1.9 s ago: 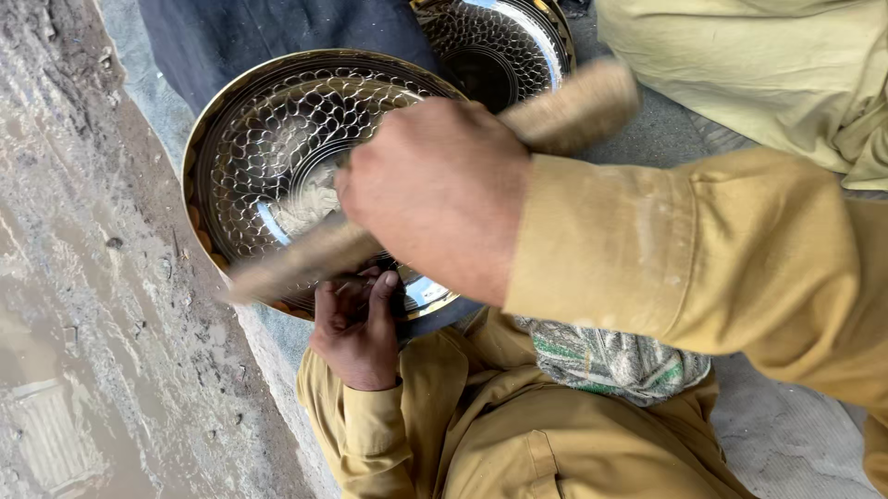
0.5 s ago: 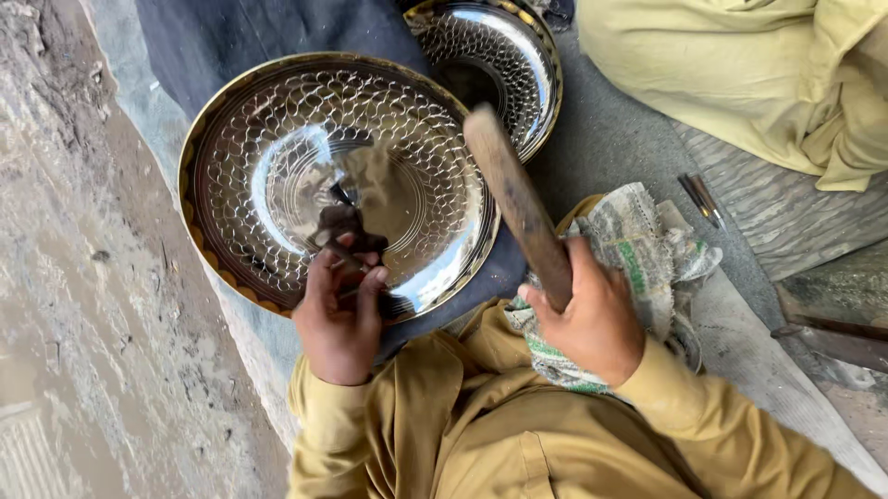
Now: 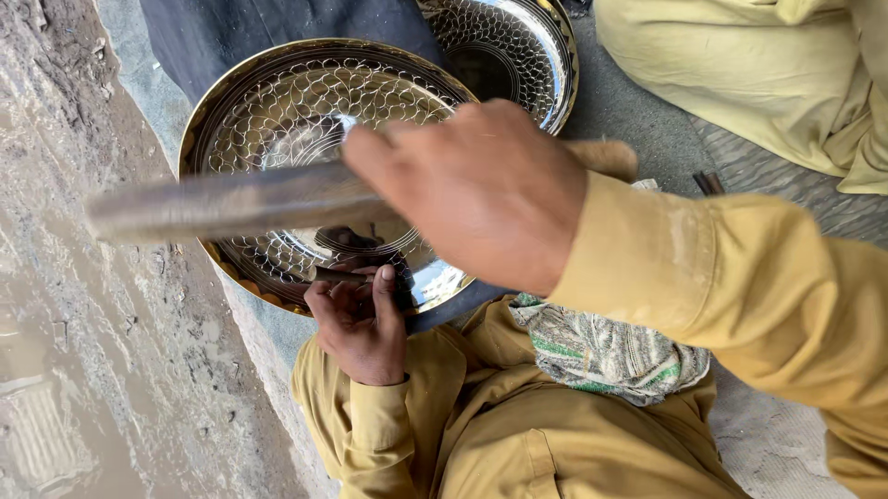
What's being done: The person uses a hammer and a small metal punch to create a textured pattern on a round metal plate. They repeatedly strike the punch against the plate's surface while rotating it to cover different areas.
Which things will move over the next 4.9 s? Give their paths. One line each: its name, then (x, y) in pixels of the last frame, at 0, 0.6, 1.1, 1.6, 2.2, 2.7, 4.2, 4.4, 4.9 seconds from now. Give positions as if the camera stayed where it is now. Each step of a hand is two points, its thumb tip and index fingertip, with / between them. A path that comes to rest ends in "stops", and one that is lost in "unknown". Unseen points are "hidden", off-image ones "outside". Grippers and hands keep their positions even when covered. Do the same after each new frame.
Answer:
wooden stick mallet: (375, 189) (478, 200) (535, 278) (528, 252) (558, 267) (535, 286) (477, 198) (519, 235) (568, 265)
small metal punch: (347, 277) (387, 244) (438, 267) (428, 253) (447, 259) (443, 260) (395, 251) (423, 254) (456, 253)
left hand: (384, 272)/(343, 276) (410, 268)/(385, 233) (433, 285)/(448, 245) (422, 276)/(425, 239) (434, 293)/(457, 250) (411, 291)/(443, 251) (415, 275)/(396, 241) (426, 280)/(419, 242) (429, 282)/(457, 241)
right hand: (418, 187)/(398, 164) (548, 222)/(512, 178) (547, 308)/(561, 283) (567, 293)/(570, 253) (561, 317)/(576, 271) (556, 323)/(561, 289) (557, 226)/(512, 187) (581, 267)/(551, 219) (571, 310)/(589, 272)

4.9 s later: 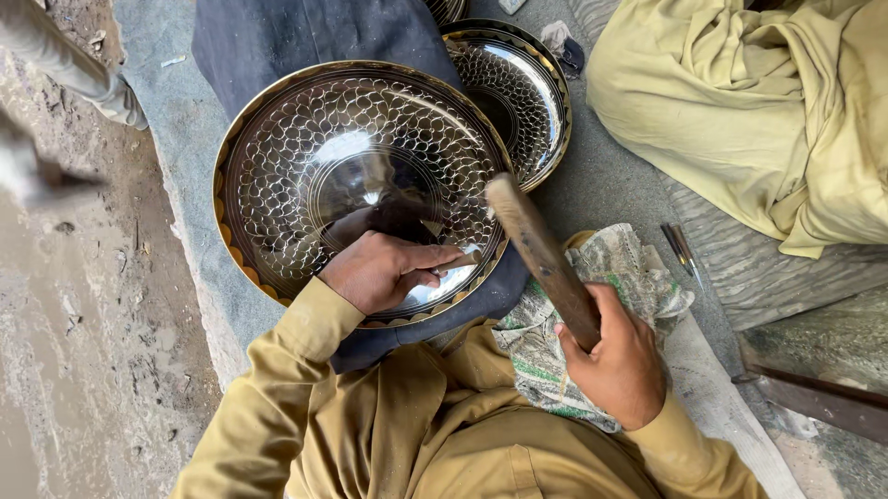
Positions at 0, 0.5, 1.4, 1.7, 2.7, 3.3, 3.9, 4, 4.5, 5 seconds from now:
wooden stick mallet: (558, 284) (538, 262) (435, 180) (484, 194) (534, 253) (475, 212) (416, 181) (393, 184) (485, 174) (575, 263)
small metal punch: (458, 261) (438, 257) (362, 266) (372, 261) (435, 246) (391, 263) (343, 281) (345, 280) (341, 235) (427, 248)
left hand: (429, 285)/(461, 250) (422, 276)/(438, 241) (398, 264)/(374, 268) (403, 263)/(382, 258) (415, 268)/(436, 232) (389, 267)/(362, 269) (383, 272)/(348, 267) (383, 273)/(350, 269) (382, 245)/(357, 212) (417, 264)/(435, 230)
right hand: (556, 326)/(577, 293) (567, 313)/(561, 269) (452, 184)/(422, 148) (477, 199)/(472, 171) (564, 292)/(568, 260) (448, 215)/(438, 192) (373, 208)/(376, 169) (364, 207)/(370, 171) (494, 169)/(462, 128) (580, 294)/(588, 261)

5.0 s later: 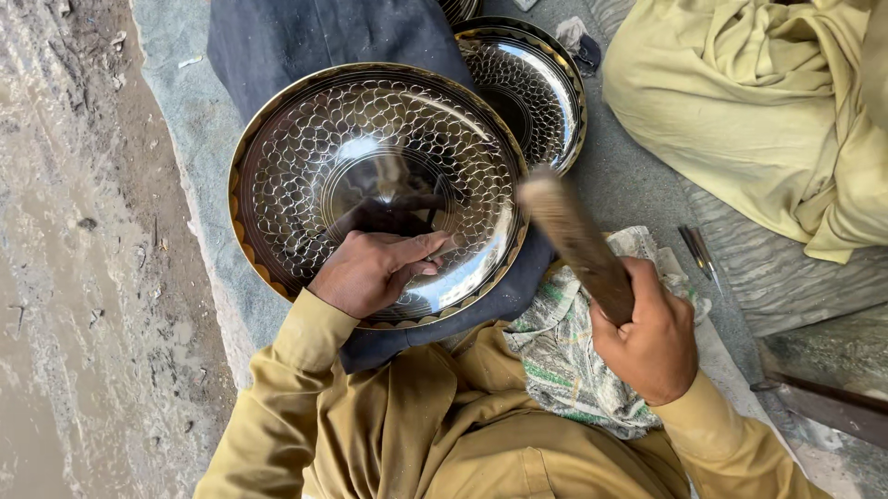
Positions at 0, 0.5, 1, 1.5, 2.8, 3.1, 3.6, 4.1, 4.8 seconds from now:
large round patterned metal plate: (379, 195) (379, 195) (379, 195) (379, 195) (397, 205) (367, 224) (372, 228) (385, 247) (388, 205)
wooden stick mallet: (590, 266) (539, 228) (361, 197) (461, 198) (535, 145) (579, 302) (485, 204) (513, 225) (580, 248)
small metal punch: (438, 251) (393, 260) (357, 273) hidden (348, 292) (307, 273) (250, 305) (255, 328) (456, 242)
left hand: (428, 267)/(446, 233) (410, 256)/(396, 245) (395, 266)/(371, 260) (395, 271)/(360, 263) (383, 311)/(363, 283) (346, 295)/(302, 260) (294, 311)/(260, 278) (291, 332)/(271, 322) (458, 270)/(469, 224)
right hand: (594, 298)/(603, 265) (568, 237)/(535, 202) (382, 192)/(389, 154) (383, 267)/(427, 220) (540, 205)/(555, 166) (579, 307)/(564, 274) (491, 243)/(508, 188) (517, 262)/(524, 235) (551, 295)/(589, 252)

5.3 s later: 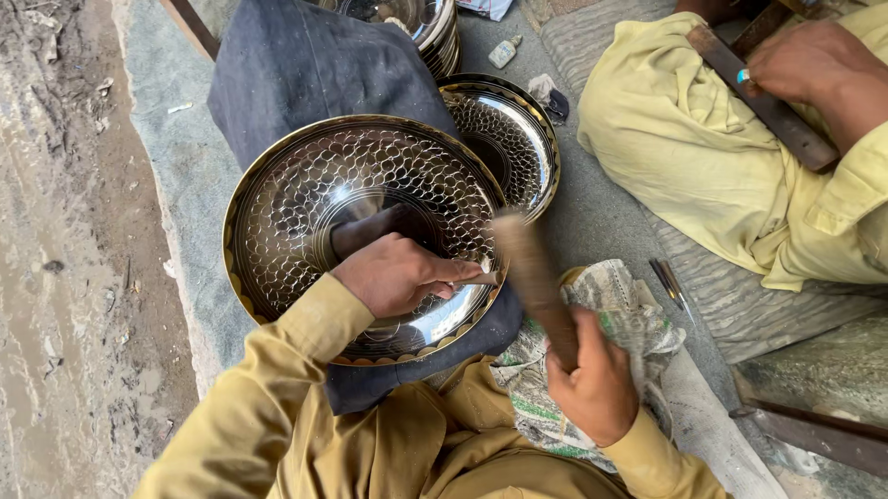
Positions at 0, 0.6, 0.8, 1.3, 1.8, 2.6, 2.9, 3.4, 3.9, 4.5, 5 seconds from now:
wooden stick mallet: (547, 312) (590, 293) (553, 305) (509, 219) (487, 225) (556, 298) (575, 318) (537, 315) (466, 231) (564, 296) (520, 318)
small metal punch: (476, 279) (459, 264) (461, 271) (397, 259) (360, 287) (474, 280) (481, 290) (459, 280) (384, 274) (452, 276) (476, 297)
left hand: (442, 288)/(484, 270) (443, 289)/(472, 253) (440, 291)/(462, 260) (412, 273)/(398, 249) (397, 282)/(379, 286) (444, 300)/(488, 277) (446, 302)/(486, 280) (441, 300)/(461, 268) (408, 284)/(396, 271) (446, 295)/(461, 257) (447, 310)/(483, 293)
right hand: (548, 346)/(563, 312) (568, 325)/(595, 297) (566, 341)/(576, 310) (563, 240)/(547, 203) (493, 232)/(489, 222) (536, 342)/(557, 311) (545, 357)/(578, 330) (560, 362)/(559, 327) (543, 259)/(525, 224) (578, 338)/(597, 294) (517, 357)/(537, 323)

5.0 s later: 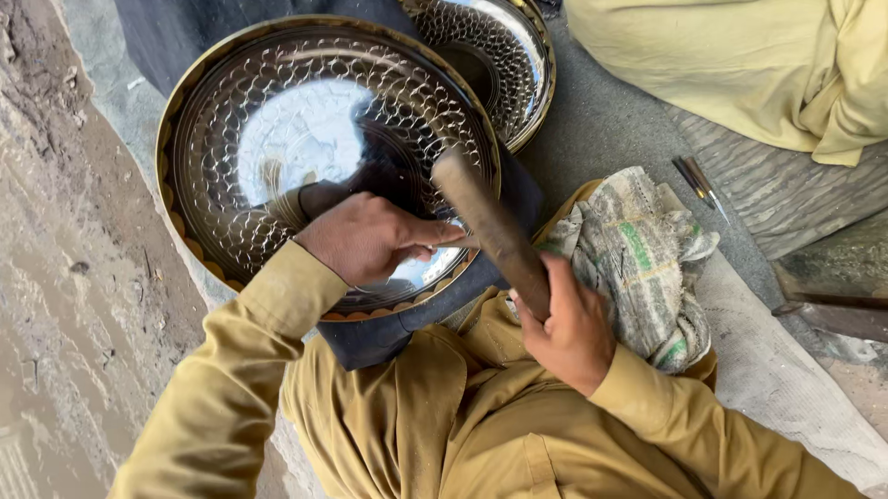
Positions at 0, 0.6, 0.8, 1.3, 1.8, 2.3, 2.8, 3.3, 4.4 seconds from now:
wooden stick mallet: (511, 256) (509, 197) (456, 189) (466, 173) (532, 254) (515, 246) (391, 187) (461, 174) (504, 275)
small metal punch: (457, 243) (391, 230) (349, 239) (390, 223) (422, 240) (426, 236) (343, 242) (379, 227) (453, 269)
left hand: (427, 262)/(463, 237) (390, 244)/(385, 212) (378, 247)/(359, 237) (397, 251)/(388, 216) (420, 260)/(424, 220) (414, 258)/(424, 221) (375, 256)/(358, 238) (397, 253)/(378, 214) (412, 270)/(467, 259)
right hand: (514, 299)/(530, 259) (559, 235)/(549, 184) (517, 196)/(468, 150) (529, 187)/(498, 155) (582, 292)/(560, 227) (550, 291)/(542, 233) (463, 181)/(420, 154) (520, 200)/(485, 153) (519, 314)/(530, 270)

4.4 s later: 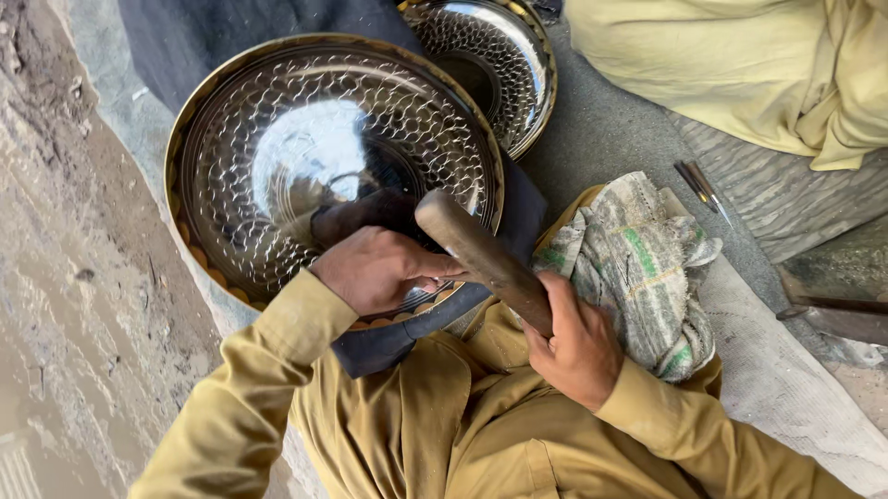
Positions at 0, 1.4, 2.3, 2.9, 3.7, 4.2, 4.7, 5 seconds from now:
wooden stick mallet: (506, 281) (453, 179) (512, 172) (531, 278) (488, 186) (507, 168) (549, 249) (518, 289)
small metal punch: (455, 276) (381, 234) (395, 228) (459, 261) (391, 235) (424, 229) (449, 249) (455, 283)
left hand: (415, 277)/(469, 266) (399, 259)/(378, 223) (417, 255)/(405, 218) (442, 278)/(477, 258) (409, 264)/(401, 235) (426, 266)/(423, 221) (435, 274)/(452, 230) (441, 297)/(471, 279)
right hand: (521, 320)/(532, 277) (519, 202)/(490, 160) (581, 205)/(539, 147) (559, 323)/(563, 274) (548, 221)/(520, 178) (565, 214)/(535, 157) (582, 291)/(572, 245) (548, 323)/(552, 283)

